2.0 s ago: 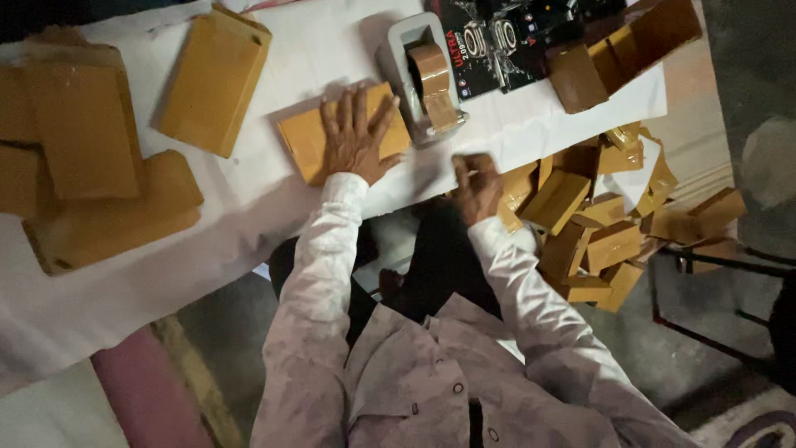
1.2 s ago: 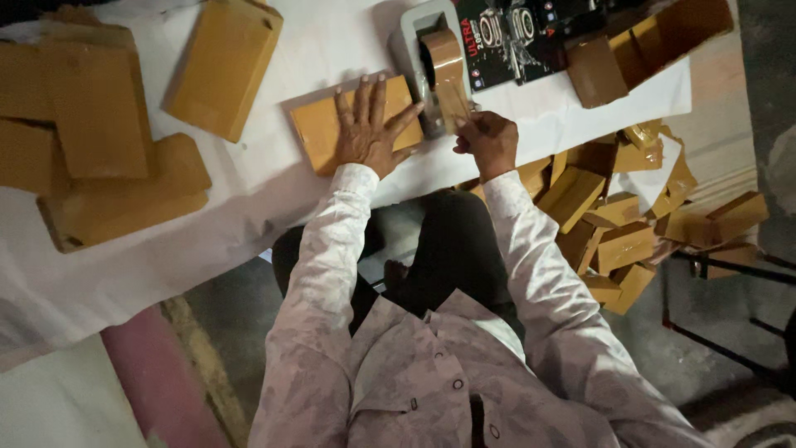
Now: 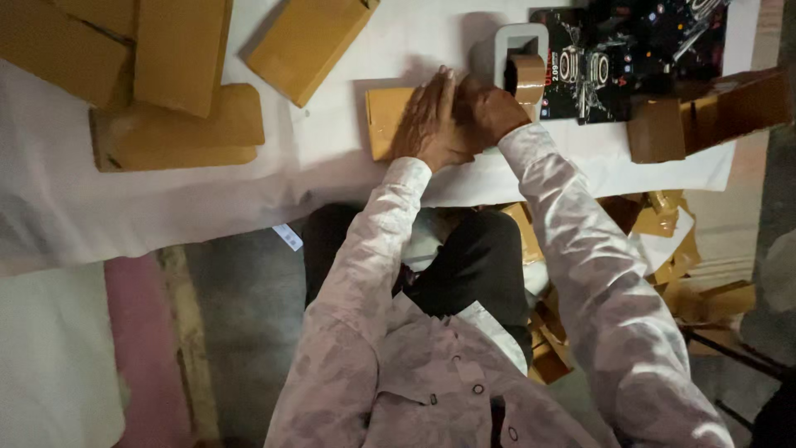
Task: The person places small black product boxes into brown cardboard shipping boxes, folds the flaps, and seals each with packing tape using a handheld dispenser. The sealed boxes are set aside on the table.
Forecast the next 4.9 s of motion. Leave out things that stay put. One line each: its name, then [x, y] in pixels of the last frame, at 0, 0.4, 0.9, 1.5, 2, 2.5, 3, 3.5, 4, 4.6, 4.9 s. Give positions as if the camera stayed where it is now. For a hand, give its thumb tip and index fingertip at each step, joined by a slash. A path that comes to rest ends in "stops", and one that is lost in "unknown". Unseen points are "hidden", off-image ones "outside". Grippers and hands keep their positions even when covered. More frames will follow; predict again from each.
brown cardboard shipping box: [420, 123] [420, 123] [428, 121] [428, 130] [401, 163] [426, 155] [437, 124] [426, 130] [420, 166] [423, 158] [427, 156]
left hand: [471, 158]/[447, 71] [470, 159]/[448, 72] [450, 115]/[446, 76] [434, 146]/[393, 103] [410, 112]/[400, 72] [439, 119]/[400, 86] [395, 140]/[378, 115] [388, 116]/[381, 92] [399, 109]/[378, 97] [408, 133]/[384, 108] [416, 126]/[391, 98]
right hand: [479, 105]/[477, 95] [476, 93]/[481, 55] [432, 144]/[457, 96] [419, 127]/[451, 83] [423, 176]/[438, 164] [422, 194]/[452, 158] [448, 164]/[456, 138] [438, 103]/[454, 93] [442, 159]/[451, 170] [421, 133]/[434, 100] [438, 205]/[446, 197]

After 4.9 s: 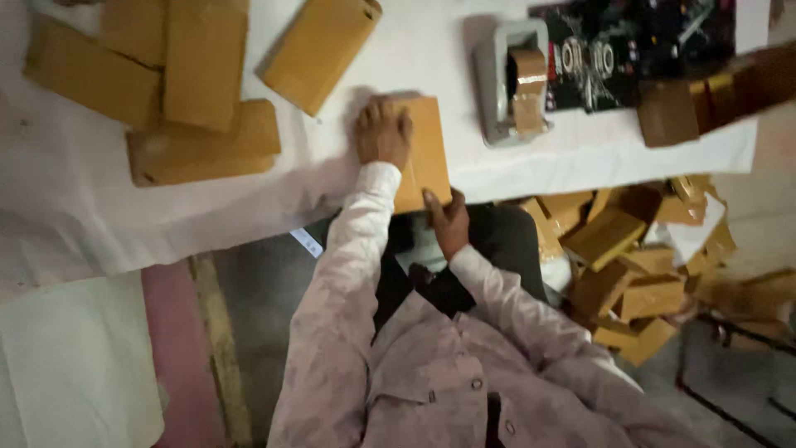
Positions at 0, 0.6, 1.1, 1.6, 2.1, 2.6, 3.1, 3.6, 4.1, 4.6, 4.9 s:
brown cardboard shipping box: [417, 153] [427, 124] [414, 139] [403, 142] [485, 227] [654, 275] [624, 238] hidden hidden hidden hidden
brown cardboard shipping box: [715, 102] [715, 102] [715, 102] [715, 102] [715, 102] [715, 102] [715, 102] [715, 102] [727, 118] [373, 96] [383, 91]
left hand: [403, 126]/[378, 101] [465, 139]/[399, 108] [423, 108]/[380, 78] [384, 140]/[349, 122] [472, 211]/[453, 162] [415, 231]/[409, 218] [376, 217]/[350, 196] [368, 139]/[357, 136] [367, 124]/[343, 125] [333, 103]/[309, 80] [312, 90]/[299, 79]
right hand: [430, 200]/[440, 192] [447, 178]/[466, 154] [436, 190]/[469, 153] [431, 134]/[450, 103] [522, 241]/[526, 215] [656, 294]/[645, 283] [615, 207]/[606, 203] [578, 128]/[580, 123] [661, 116]/[680, 110] [445, 143]/[433, 133] [451, 118]/[434, 104]

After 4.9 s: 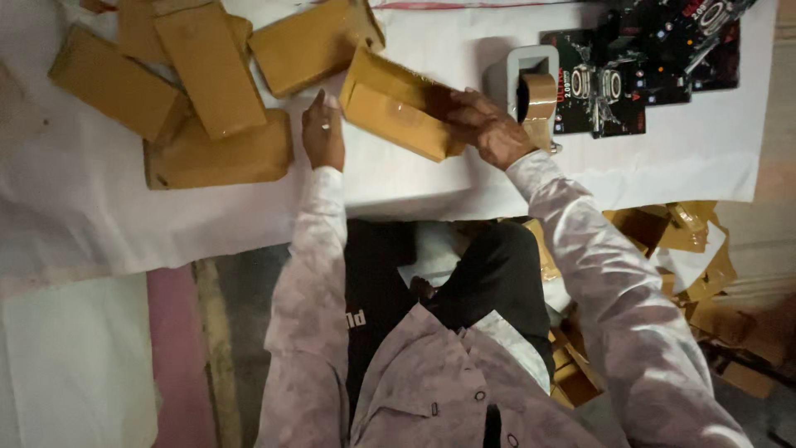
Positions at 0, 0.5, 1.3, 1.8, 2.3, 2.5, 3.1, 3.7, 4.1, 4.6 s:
brown cardboard shipping box: [404, 107] [428, 128] [462, 130] [425, 135] [397, 158] [384, 151] [393, 141] [396, 141] [391, 148] [390, 145]
black product box: hidden [689, 28] [706, 54] [746, 26] [407, 157] [402, 151] [411, 139] [412, 139] [407, 143] [402, 138]
left hand: [334, 104]/[321, 92] [421, 164]/[411, 149] [408, 171]/[416, 101] [420, 159]/[396, 96] [379, 136]/[372, 101] [401, 177]/[385, 125] [393, 176]/[393, 124] [409, 178]/[400, 115] [411, 170]/[391, 117] [415, 170]/[404, 138]
right hand: [468, 135]/[452, 121] [475, 118]/[479, 94] [686, 55]/[689, 77] [781, 38]/[795, 24] [437, 138]/[438, 104] [420, 140]/[442, 95] [433, 142]/[438, 127] [453, 145]/[445, 131] [430, 149]/[434, 123] [424, 124]/[445, 120]

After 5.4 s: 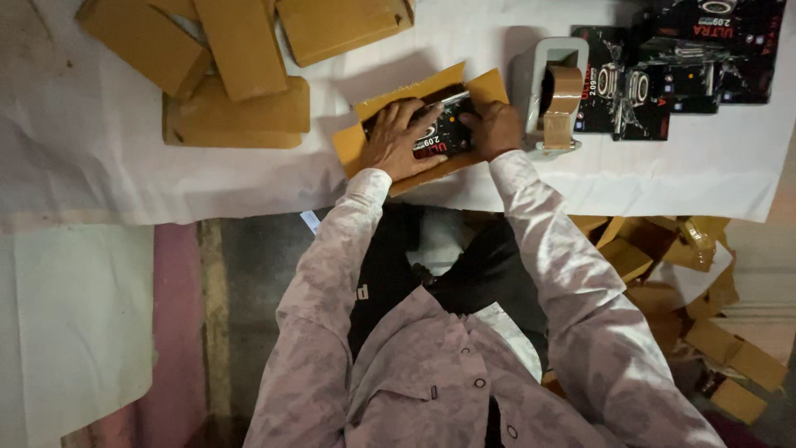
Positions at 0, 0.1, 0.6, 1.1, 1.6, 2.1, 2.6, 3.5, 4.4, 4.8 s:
brown cardboard shipping box: [423, 129] [420, 130] [422, 130] [443, 114] [452, 92] [445, 90] [444, 98] [451, 97] [454, 88] [455, 86]
black product box: [433, 129] [431, 128] [434, 131] [447, 126] [457, 100] [452, 103] [444, 101] hidden hidden hidden
left hand: [442, 160]/[439, 104] [441, 158]/[439, 109] [438, 151]/[430, 112] [418, 83]/[422, 70] [440, 112]/[434, 66] [441, 133]/[428, 49] [435, 118]/[413, 94] [459, 149]/[450, 79] [527, 153]/[482, 75] [528, 154]/[485, 70]
right hand: [461, 118]/[477, 113] [462, 119]/[482, 114] [481, 131]/[486, 124] [508, 116]/[506, 115] [518, 103]/[529, 91] [503, 105]/[514, 100] [462, 130]/[493, 72] [494, 142]/[505, 121] [567, 118]/[571, 124] [565, 159]/[562, 162]

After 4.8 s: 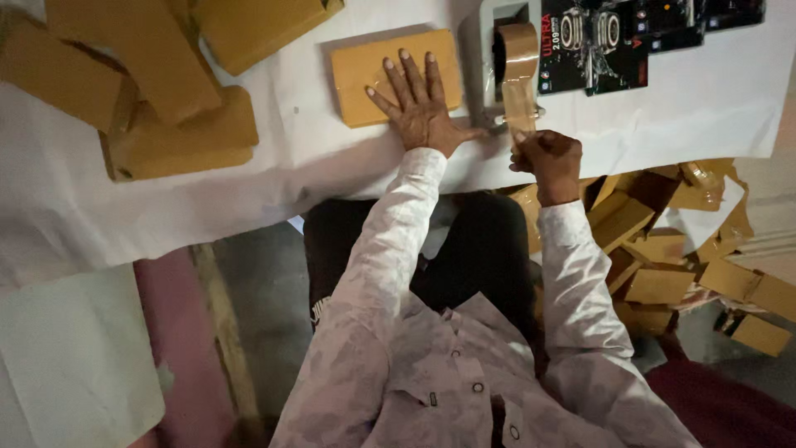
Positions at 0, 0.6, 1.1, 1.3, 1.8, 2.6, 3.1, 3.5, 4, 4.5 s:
brown cardboard shipping box: [396, 78] [402, 89] [395, 89] [401, 87] [397, 79] [386, 76] [413, 133] [407, 120] [419, 121] [411, 152]
strip of brown packing tape: [521, 118] [496, 183] [400, 82] [404, 85] [391, 70] [384, 75] hidden hidden hidden hidden
left hand: [485, 138]/[424, 56] [445, 136]/[405, 62] [401, 129]/[345, 55] [403, 127]/[348, 55] [398, 107]/[346, 51] [390, 125]/[348, 48] [426, 198]/[387, 153] [400, 162]/[377, 132] [431, 115]/[422, 61] [362, 95]/[382, 110]
right hand: [524, 139]/[522, 142] [492, 179]/[492, 175] [400, 77]/[436, 41] [404, 71]/[436, 55] [408, 96]/[441, 60] [381, 157]/[381, 102] [391, 129]/[413, 84] [383, 129]/[398, 81] [436, 186]/[426, 156] [456, 171]/[469, 142]

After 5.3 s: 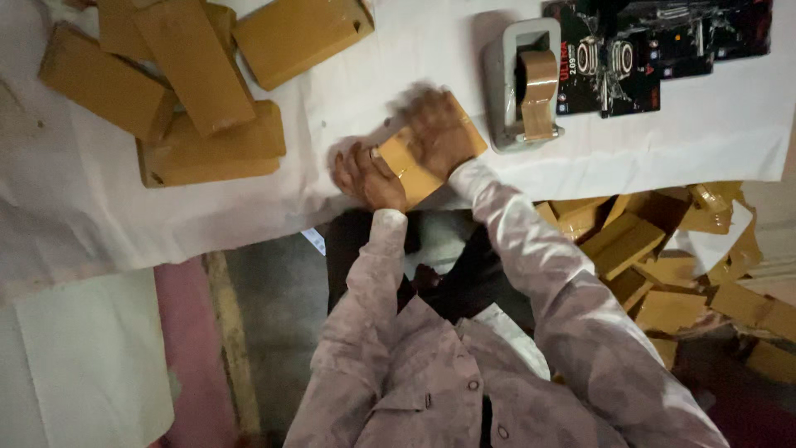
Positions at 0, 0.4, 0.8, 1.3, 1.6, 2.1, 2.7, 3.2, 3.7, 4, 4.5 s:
brown cardboard shipping box: [427, 149] [420, 143] [412, 116] [427, 122] [409, 141] [410, 142] [420, 139] stops
left hand: [373, 155]/[366, 147] [374, 151]/[369, 153] [400, 128]/[369, 96] [420, 88]/[384, 72] [381, 134]/[355, 144] [392, 119]/[365, 114] [394, 116]/[370, 115] stops
right hand: [408, 142]/[410, 111] [427, 152]/[474, 131] [427, 104]/[430, 69] [445, 168]/[478, 158] [444, 119]/[471, 93] [437, 118]/[451, 97] [426, 123]/[458, 100] [417, 122]/[455, 96] [417, 123]/[454, 97] [417, 123]/[454, 99] [434, 116]/[454, 102]

